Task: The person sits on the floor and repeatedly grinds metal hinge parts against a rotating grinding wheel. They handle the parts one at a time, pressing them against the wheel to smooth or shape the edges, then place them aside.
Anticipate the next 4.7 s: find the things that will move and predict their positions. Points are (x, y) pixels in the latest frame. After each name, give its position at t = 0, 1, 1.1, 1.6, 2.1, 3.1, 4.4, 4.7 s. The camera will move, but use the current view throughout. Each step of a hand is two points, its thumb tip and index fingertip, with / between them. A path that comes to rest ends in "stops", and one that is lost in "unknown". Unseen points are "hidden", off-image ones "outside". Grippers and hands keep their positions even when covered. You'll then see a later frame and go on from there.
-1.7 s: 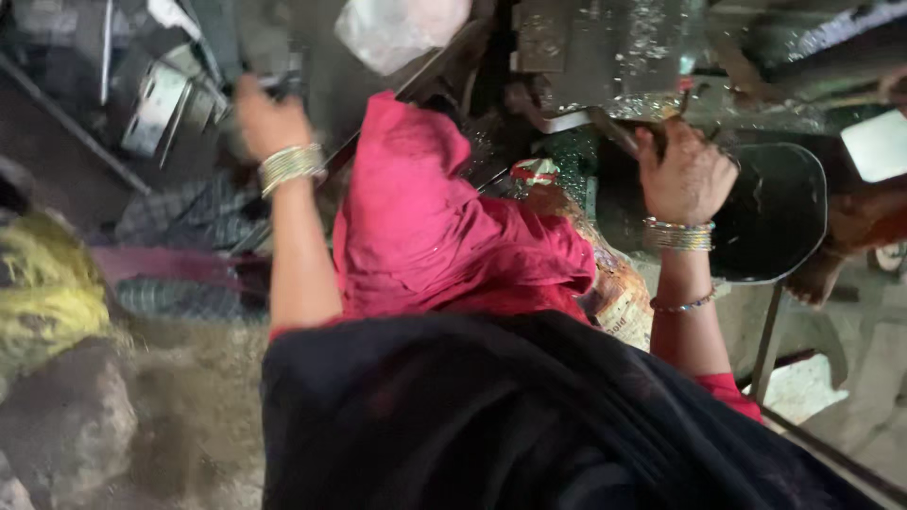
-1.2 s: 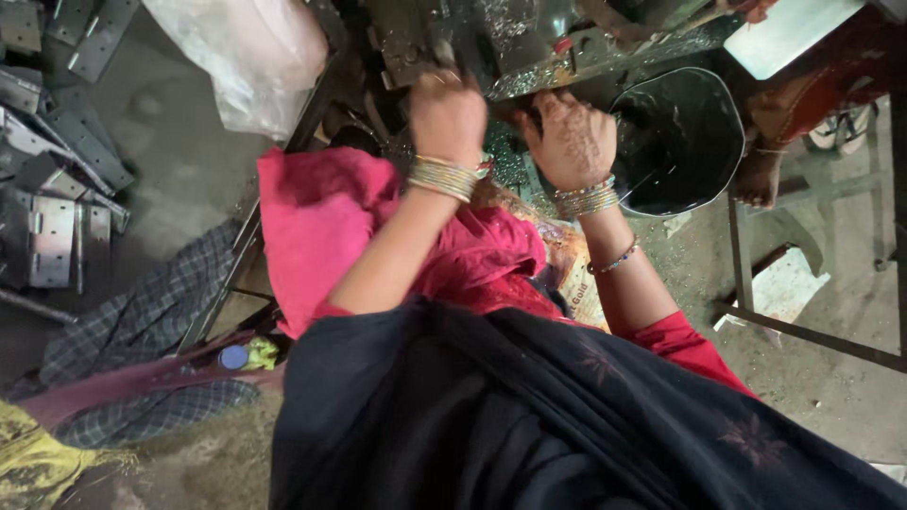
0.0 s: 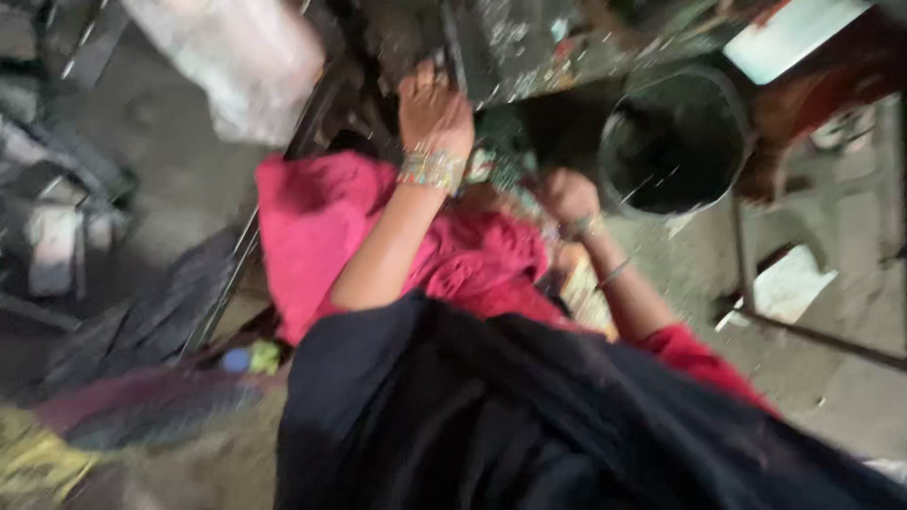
bent metal machine lever: (516, 176) (507, 160) (503, 131) (498, 124) (507, 123) (509, 124) (522, 142) (513, 93)
steel hinge: (428, 50) (419, 1) outside outside outside (433, 16) outside outside
left hand: (467, 101)/(456, 93) (445, 26)/(436, 33) (434, 19)/(425, 30) (443, 55)/(435, 47) (489, 14)/(473, 10) (467, 63)/(455, 64) (448, 27)/(439, 26) (411, 3)/outside
right hand: (515, 185)/(540, 186) (520, 175)/(542, 181) (527, 163)/(553, 165) (521, 136)/(543, 131) (520, 127)/(538, 112) (532, 150)/(547, 143) (522, 163)/(548, 161) (535, 76)/(558, 63)

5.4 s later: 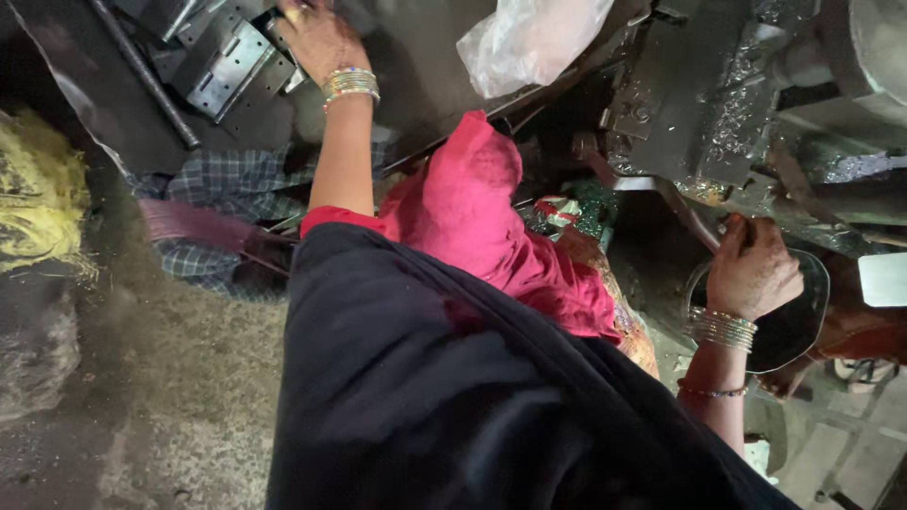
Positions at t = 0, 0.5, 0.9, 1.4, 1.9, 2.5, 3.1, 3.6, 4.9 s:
bent metal machine lever: (683, 213) (685, 210) (682, 204) (691, 206) (689, 209) (686, 217) (685, 216) (678, 224) (648, 228)
steel hinge: hidden hidden hidden (416, 53) (392, 44) (605, 30) (611, 29) (654, 132) (643, 111)
right hand: (737, 224)/(742, 228) (742, 225)/(750, 228) (733, 218)/(741, 228) (737, 207)/(744, 223) (728, 215)/(742, 224) (721, 221)/(732, 230) (714, 222)/(722, 232) (679, 242)/(705, 245) (650, 254)/(668, 268)

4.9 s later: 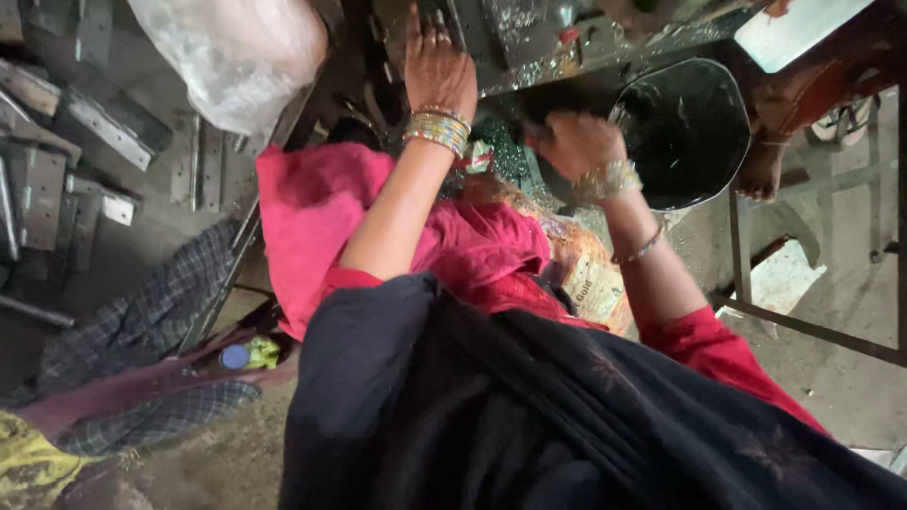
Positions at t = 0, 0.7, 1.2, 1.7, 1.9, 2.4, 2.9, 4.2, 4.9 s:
bent metal machine lever: (519, 127) (527, 151) (524, 145) (517, 126) (514, 101) (537, 114) (507, 105) (517, 154) (517, 138)
steel hinge: (439, 25) (428, 25) (425, 2) outside (429, 37) outside (450, 35) (440, 6) outside
left hand: (463, 56)/(450, 45) (456, 34)/(447, 19) (454, 18)/(442, 15) (437, 4)/outside (461, 91)/(444, 87) (512, 13)/(504, 6) (464, 88)/(456, 87) (459, 37)/(450, 43) outside/(434, 11)
right hand: (534, 150)/(561, 152) (523, 161)/(548, 161) (526, 162)/(549, 165) (525, 151)/(548, 141) (537, 89)/(558, 72) (545, 80)/(562, 68) (526, 103)/(550, 90) (528, 167)/(550, 163) (528, 157)/(553, 158)

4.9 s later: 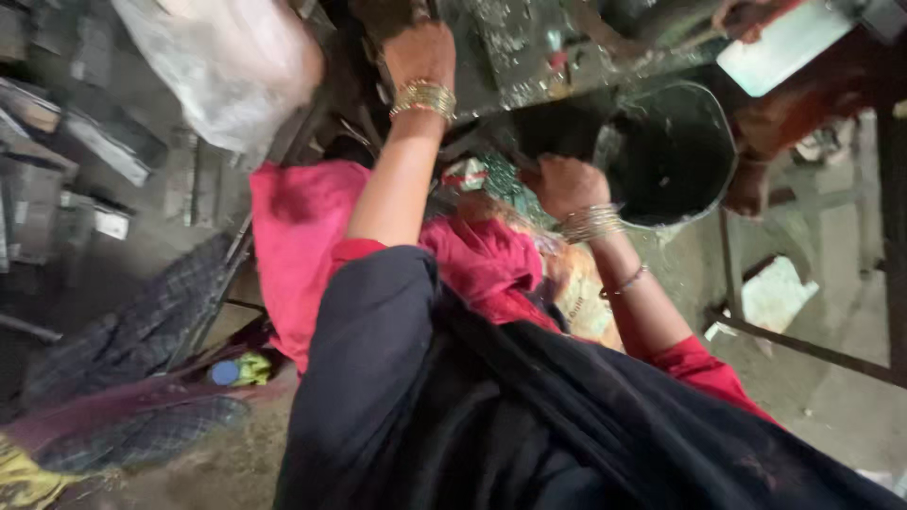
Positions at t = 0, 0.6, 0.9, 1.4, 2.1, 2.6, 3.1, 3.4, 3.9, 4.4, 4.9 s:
bent metal machine lever: (510, 159) (498, 132) (516, 170) (513, 171) (506, 144) (510, 123) (511, 118) (507, 113) (501, 111) (497, 121) (498, 124)
steel hinge: (419, 11) (424, 28) (425, 43) (424, 35) (434, 26) (278, 128) hidden hidden hidden hidden hidden
steel hinge: (193, 178) (193, 178) (193, 178) (193, 178) (193, 178) (193, 178) (193, 178) (193, 178) (188, 178) (432, 44) (436, 49)
steel hinge: (115, 143) (115, 143) (115, 143) (115, 143) (115, 143) (115, 143) (119, 139) (102, 129) (126, 138) stops
left hand: (439, 26)/(430, 40) (445, 49)/(436, 58) (450, 47)/(440, 62) (439, 50)/(433, 59) (453, 65)/(449, 69) (281, 144)/(264, 135) (212, 173)/(156, 161) (233, 166)/(157, 153) (201, 199)/(165, 170) (434, 90)/(430, 75) (452, 93)/(446, 84)
right hand: (520, 177)/(546, 178) (515, 158)/(547, 162) (521, 179)/(546, 181) (519, 193)/(539, 192) (517, 157)/(541, 158) (532, 94)/(553, 81) (534, 90)/(557, 68) (523, 90)/(548, 80) (517, 97)/(541, 94) (515, 111)/(541, 107) (509, 127)/(536, 119)

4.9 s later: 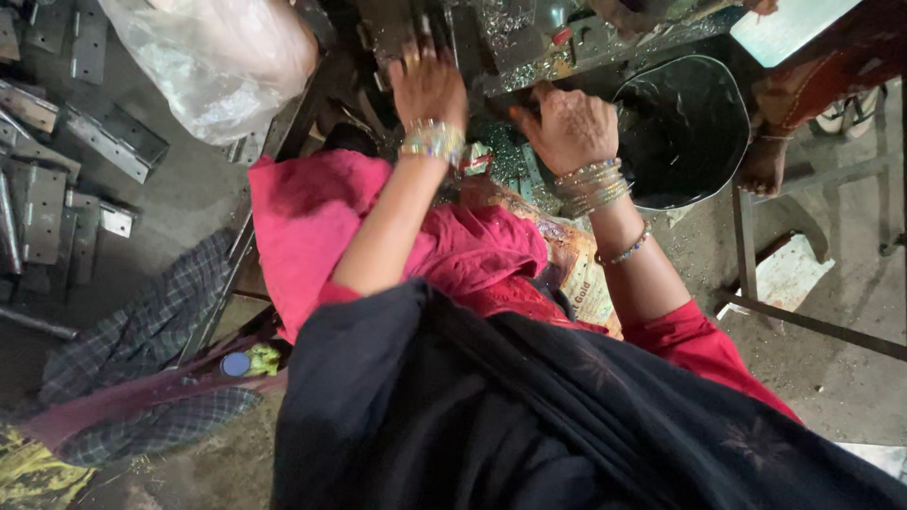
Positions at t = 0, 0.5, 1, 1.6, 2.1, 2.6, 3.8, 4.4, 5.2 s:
bent metal machine lever: (499, 109) (517, 161) (520, 155) (511, 139) (509, 130) (511, 120) (506, 129) (522, 154) (516, 121)
steel hinge: (431, 31) (427, 43) (425, 27) outside outside (474, 6) (432, 37) (436, 13) (418, 2)
left hand: (450, 76)/(444, 66) (449, 90)/(443, 86) (456, 75)/(445, 73) (438, 27)/(428, 18) (435, 27)/(426, 11) (480, 50)/(480, 27) (456, 65)/(448, 73) (456, 41)/(448, 49) outside/(436, 18)
right hand: (510, 112)/(539, 103) (518, 182)/(539, 186) (517, 179)/(538, 181) (524, 162)/(549, 167) (524, 148)/(546, 142) (533, 96)/(547, 92) (526, 147)/(556, 145) (527, 165)/(545, 155) (534, 144)/(557, 155)

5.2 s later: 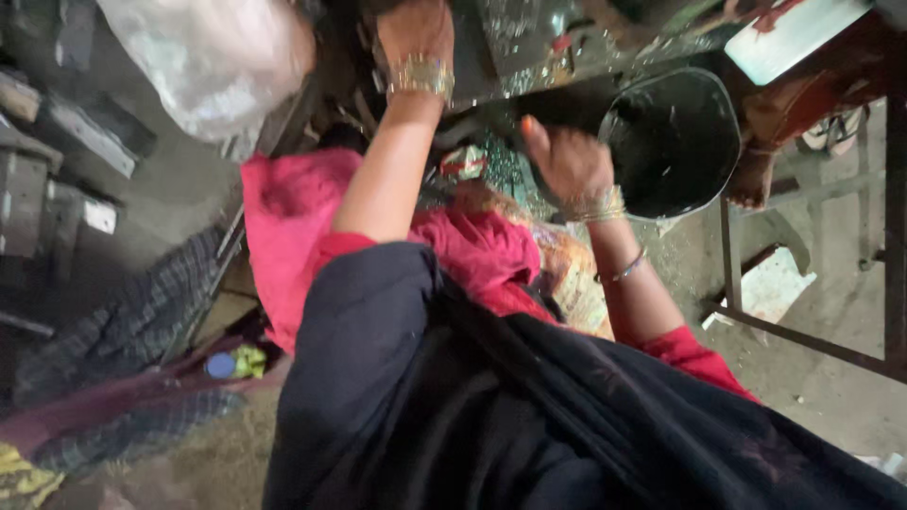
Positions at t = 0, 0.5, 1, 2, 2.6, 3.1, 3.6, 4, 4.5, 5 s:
bent metal machine lever: (510, 127) (515, 135) (503, 119) (510, 105) (501, 113) (500, 116) (514, 151) (515, 160) (517, 160) (514, 152)
steel hinge: (417, 6) outside (339, 88) hidden hidden hidden hidden hidden hidden hidden
steel hinge: (99, 132) (99, 132) (99, 132) (195, 176) (349, 97) (437, 47) (434, 32) (425, 25) (424, 18) (418, 27)
left hand: (437, 4)/(433, 22) outside/(432, 6) (331, 111)/(329, 90) (163, 152)/(118, 147) (330, 132)/(340, 100) (457, 99)/(447, 92) (452, 85)/(442, 73) (461, 79)/(445, 68) (454, 70)/(442, 54) (448, 49)/(441, 40)
right hand: (528, 151)/(550, 162) (528, 147)/(550, 164) (533, 129)/(552, 125) (547, 85)/(564, 88) (521, 104)/(541, 106) (510, 140)/(534, 124) (517, 170)/(542, 167) (515, 170)/(542, 173) stops

